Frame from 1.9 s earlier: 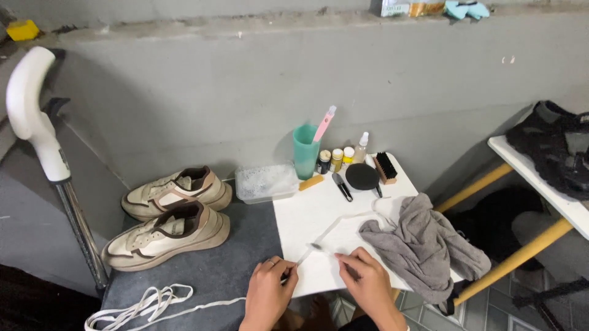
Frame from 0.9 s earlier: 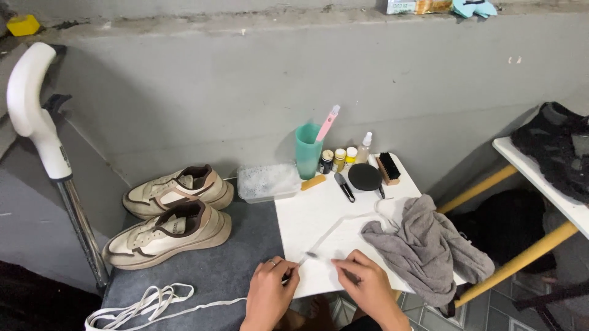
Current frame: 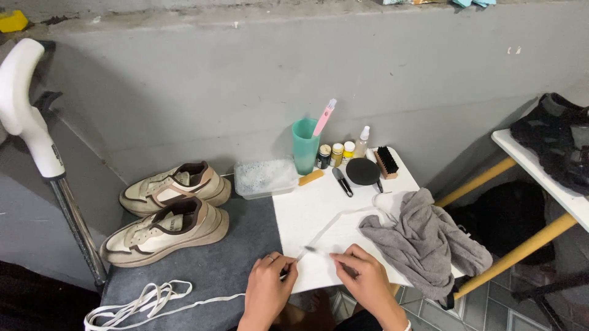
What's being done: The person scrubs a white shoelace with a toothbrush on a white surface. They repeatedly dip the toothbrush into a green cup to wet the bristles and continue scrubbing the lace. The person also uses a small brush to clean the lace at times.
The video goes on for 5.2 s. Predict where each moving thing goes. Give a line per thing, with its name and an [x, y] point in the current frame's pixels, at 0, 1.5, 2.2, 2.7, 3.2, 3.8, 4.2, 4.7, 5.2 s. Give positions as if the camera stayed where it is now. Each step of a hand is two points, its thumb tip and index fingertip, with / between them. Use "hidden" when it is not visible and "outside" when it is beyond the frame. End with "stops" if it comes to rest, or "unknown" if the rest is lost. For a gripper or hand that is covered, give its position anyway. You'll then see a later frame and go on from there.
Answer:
right hand: [336, 265]/[329, 256] [338, 264]/[330, 254] [335, 264]/[329, 254] [339, 262]/[334, 250] [340, 260]/[336, 248] [336, 264]/[329, 254] [342, 259]/[339, 247] stops

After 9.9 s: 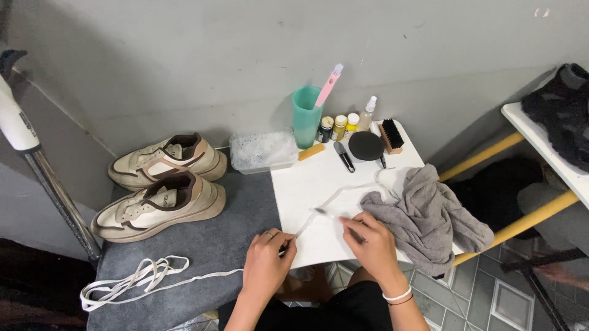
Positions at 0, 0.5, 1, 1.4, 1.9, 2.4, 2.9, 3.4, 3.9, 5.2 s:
right hand: [346, 228]/[341, 220] [346, 229]/[342, 220] [346, 231]/[340, 222] [338, 238]/[334, 228] [343, 233]/[338, 224] [344, 234]/[338, 223] [345, 231]/[340, 223] [345, 230]/[340, 223] [351, 228]/[346, 219] [338, 238]/[333, 231]

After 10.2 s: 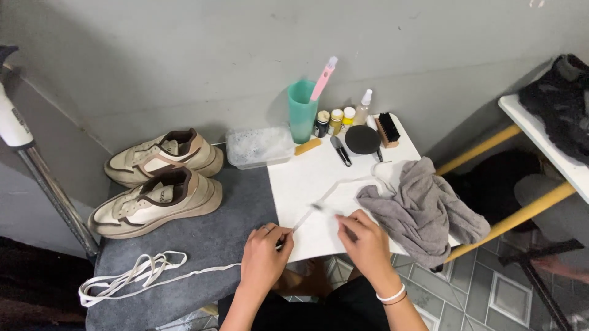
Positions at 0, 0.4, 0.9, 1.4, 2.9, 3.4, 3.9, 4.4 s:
white toothbrush with dark bristles: [336, 217] [330, 223] [336, 216] [338, 214] [337, 219] [346, 209] [332, 219] [324, 228]
right hand: [341, 225]/[337, 218] [334, 235]/[327, 224] [342, 224]/[336, 219] [344, 223]/[339, 215] [343, 231]/[337, 218] [353, 219]/[349, 210] [338, 229]/[333, 218] [328, 238]/[325, 235]

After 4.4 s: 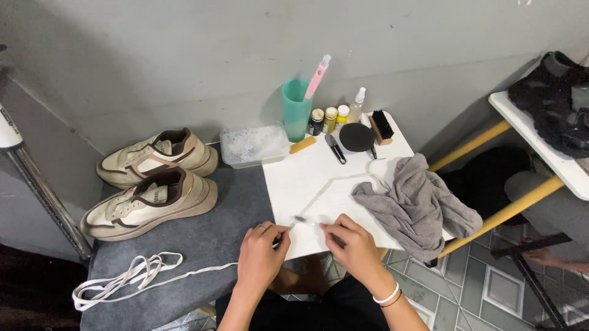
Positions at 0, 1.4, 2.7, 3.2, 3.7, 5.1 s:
white toothbrush with dark bristles: [320, 225] [337, 201] [342, 178] [294, 155] [296, 175] [282, 170]
right hand: [325, 234]/[321, 232] [342, 211]/[338, 201] [349, 186]/[342, 179] [301, 163]/[294, 154] [301, 184]/[297, 173] [286, 177]/[281, 166]

